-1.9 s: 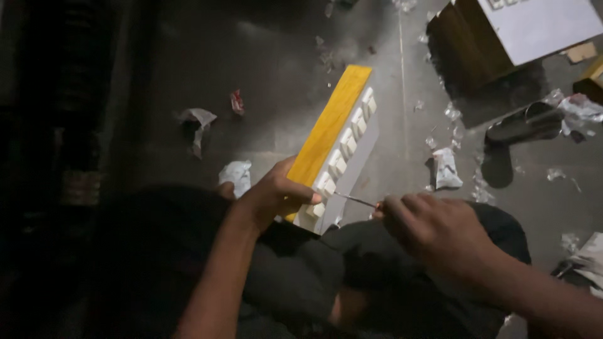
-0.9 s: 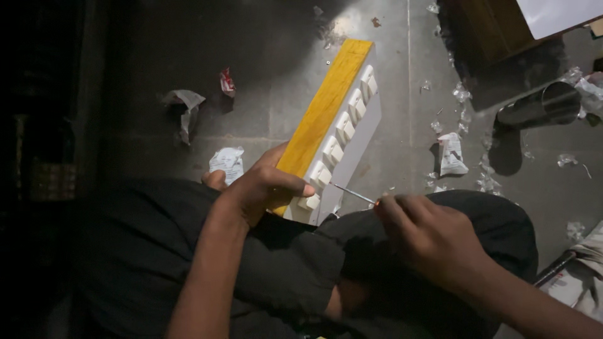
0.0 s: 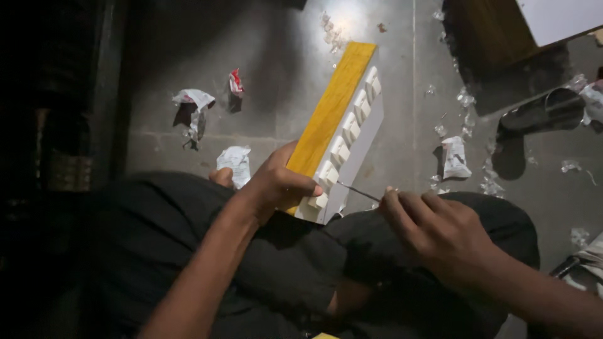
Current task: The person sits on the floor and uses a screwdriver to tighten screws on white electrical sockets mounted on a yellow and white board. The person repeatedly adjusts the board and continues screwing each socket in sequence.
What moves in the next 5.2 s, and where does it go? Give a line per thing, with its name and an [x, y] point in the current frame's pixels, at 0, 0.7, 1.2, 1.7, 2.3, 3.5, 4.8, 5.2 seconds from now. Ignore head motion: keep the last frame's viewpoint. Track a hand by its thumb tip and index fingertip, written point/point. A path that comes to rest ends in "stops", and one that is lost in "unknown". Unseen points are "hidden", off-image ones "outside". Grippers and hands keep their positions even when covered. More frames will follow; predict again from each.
yellow and white wooden switchboard: [338, 130] [339, 131] [344, 127] [341, 132] [349, 136] [342, 140] stops
screwdriver with red-orange handle: [382, 202] [385, 207] [391, 204] [388, 210] [399, 231] [384, 232] [388, 228] [383, 232]
left hand: [312, 189]/[322, 158] [313, 196]/[320, 166] [317, 192]/[326, 161] [314, 202]/[319, 170] [329, 187]/[320, 181] [313, 189]/[320, 163] [321, 190]/[327, 155] [320, 190]/[329, 158]
right hand: [407, 227]/[390, 192] [412, 236]/[393, 198] [397, 229]/[398, 197] [387, 217]/[393, 220] [409, 239]/[413, 231] [399, 237]/[395, 224] [405, 251]/[429, 225] [397, 248]/[415, 235]

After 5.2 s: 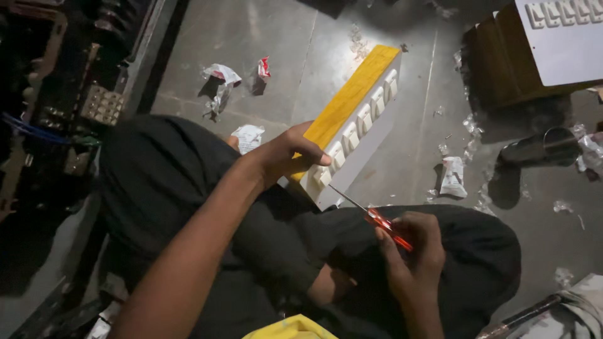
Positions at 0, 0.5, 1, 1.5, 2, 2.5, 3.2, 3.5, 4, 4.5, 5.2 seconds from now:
left hand: [323, 158]/[336, 139] [322, 160]/[335, 143] [324, 158]/[334, 144] [326, 160]/[339, 142] [322, 160]/[335, 142] [324, 162]/[335, 144] [323, 162]/[335, 155] [328, 175]/[329, 157] [325, 168]/[330, 151] stops
right hand: [382, 233]/[401, 223] [381, 239]/[394, 225] [383, 250]/[386, 233] [391, 224]/[398, 216] [386, 228]/[397, 220] [390, 233]/[404, 218] [364, 209]/[372, 236] [371, 241]/[376, 217] [372, 239]/[375, 218] [366, 234]/[378, 226] [372, 241]/[376, 221]

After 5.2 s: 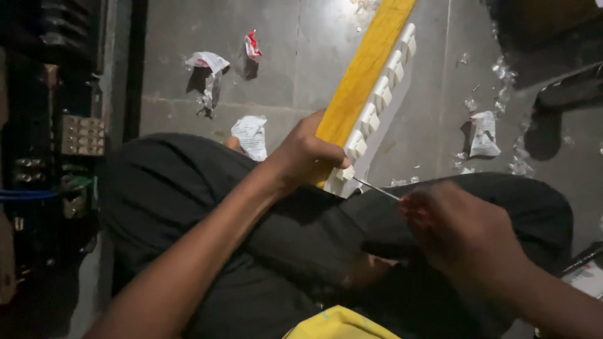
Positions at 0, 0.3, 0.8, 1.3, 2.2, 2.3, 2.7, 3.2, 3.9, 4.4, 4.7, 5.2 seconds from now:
yellow and white wooden switchboard: [371, 89] [373, 95] [369, 99] [375, 104] [373, 103] [373, 106] [375, 104] [378, 102] [378, 100] stops
screwdriver with red-orange handle: [405, 202] [410, 204] [400, 205] [404, 196] [414, 187] [412, 191] [416, 189] [417, 193] [415, 192] [414, 189] [406, 203] [421, 182]
left hand: [349, 160]/[352, 132] [343, 161]/[353, 131] [341, 154]/[348, 132] [354, 147]/[343, 122] [350, 149]/[341, 125] [351, 151]/[342, 126] [353, 150]/[345, 127] [354, 148]/[344, 125] [351, 150]/[341, 125] [350, 149]/[343, 120] [349, 147]/[339, 124] [349, 146]/[343, 118]
right hand: [416, 228]/[417, 205] [420, 231]/[416, 194] [398, 214]/[406, 210] [419, 214]/[424, 198] [433, 208]/[444, 188] [422, 206]/[435, 184] [432, 207]/[446, 189] [442, 200]/[460, 185] [441, 205]/[455, 197] [441, 210]/[447, 197] [425, 227]/[433, 214] [442, 206]/[472, 182]

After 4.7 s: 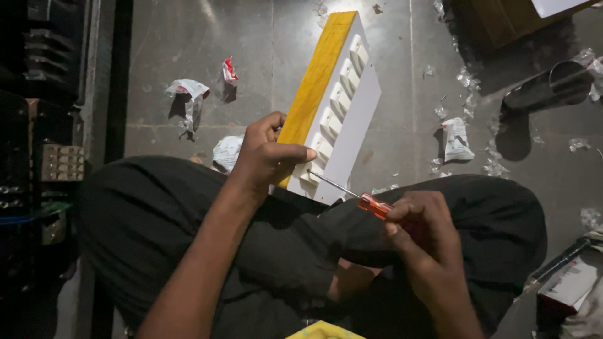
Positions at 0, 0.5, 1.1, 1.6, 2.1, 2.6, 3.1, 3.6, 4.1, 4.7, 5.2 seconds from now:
yellow and white wooden switchboard: [333, 106] [333, 103] [334, 107] [321, 106] [323, 105] [326, 105] [320, 110] [321, 109] [315, 110] [306, 96] [313, 104]
screwdriver with red-orange handle: [367, 202] [374, 179] [371, 188] [362, 189] [359, 154] [356, 161] [350, 156] [349, 155] [337, 170] [337, 159] [353, 168]
left hand: [309, 152]/[303, 132] [309, 150]/[305, 126] [310, 150]/[309, 127] [300, 148]/[300, 127] [282, 125]/[287, 125] [280, 126]/[285, 127] [285, 133]/[289, 130] [288, 133]/[292, 128] [293, 133]/[290, 130] [291, 133]/[290, 129] [295, 137]/[292, 129]
right hand: [387, 225]/[392, 211] [396, 201]/[419, 175] [389, 192]/[396, 184] [360, 214]/[368, 186] [394, 154]/[409, 135] [393, 162]/[407, 144] [389, 153]/[399, 145] [380, 154]/[399, 144] [351, 178]/[358, 159] [352, 183]/[335, 145] [356, 172]/[373, 172]

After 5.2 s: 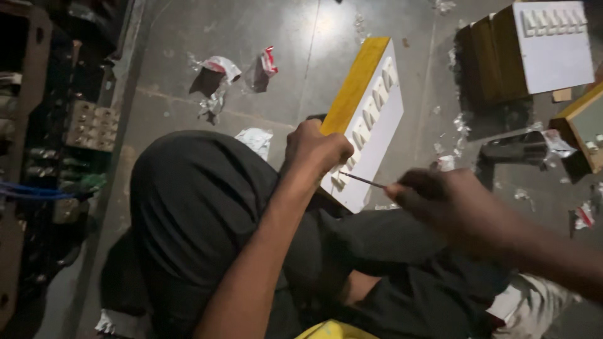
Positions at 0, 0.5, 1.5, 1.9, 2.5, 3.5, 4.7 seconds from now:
screwdriver with red-orange handle: [388, 188] [391, 184] [395, 184] [391, 187] [393, 185] [401, 193] [391, 195]
left hand: [343, 150]/[332, 141] [345, 148]/[335, 146] [344, 149]/[336, 141] [344, 147]/[332, 138] [347, 148]/[337, 144] [348, 155]/[336, 146] [343, 161]/[332, 156]
right hand: [398, 193]/[402, 194] [402, 186]/[406, 204] [410, 213]/[404, 186] [394, 210]/[388, 187] [404, 193]/[412, 209] [399, 209]/[409, 196] [428, 219]/[397, 190]

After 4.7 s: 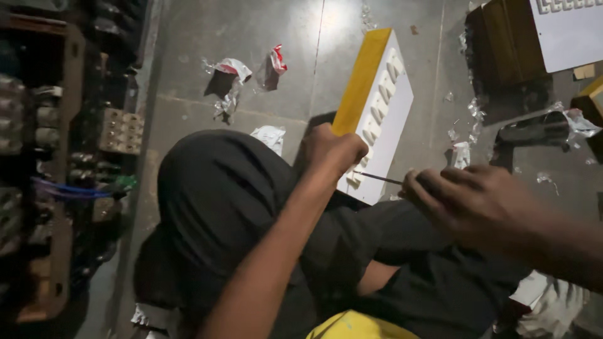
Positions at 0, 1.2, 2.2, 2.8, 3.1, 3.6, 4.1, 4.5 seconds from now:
yellow and white wooden switchboard: [373, 115] [379, 110] [376, 110] [386, 75] [406, 93] [400, 100] [382, 99] [382, 99]
screwdriver with red-orange handle: [408, 185] [414, 189] [417, 205] [487, 174] [503, 87] [462, 119] [433, 130] [426, 124]
left hand: [359, 152]/[348, 147] [365, 149]/[359, 156] [366, 156]/[353, 153] [359, 137]/[343, 108] [373, 138]/[383, 130] [367, 144]/[371, 116] [336, 111]/[316, 96] [336, 110]/[320, 97]
right hand: [446, 208]/[413, 180] [433, 232]/[412, 178] [437, 230]/[436, 204] [472, 171]/[466, 168] [489, 90]/[487, 97] [447, 127]/[451, 129] [406, 139]/[436, 135] [405, 141]/[433, 129]

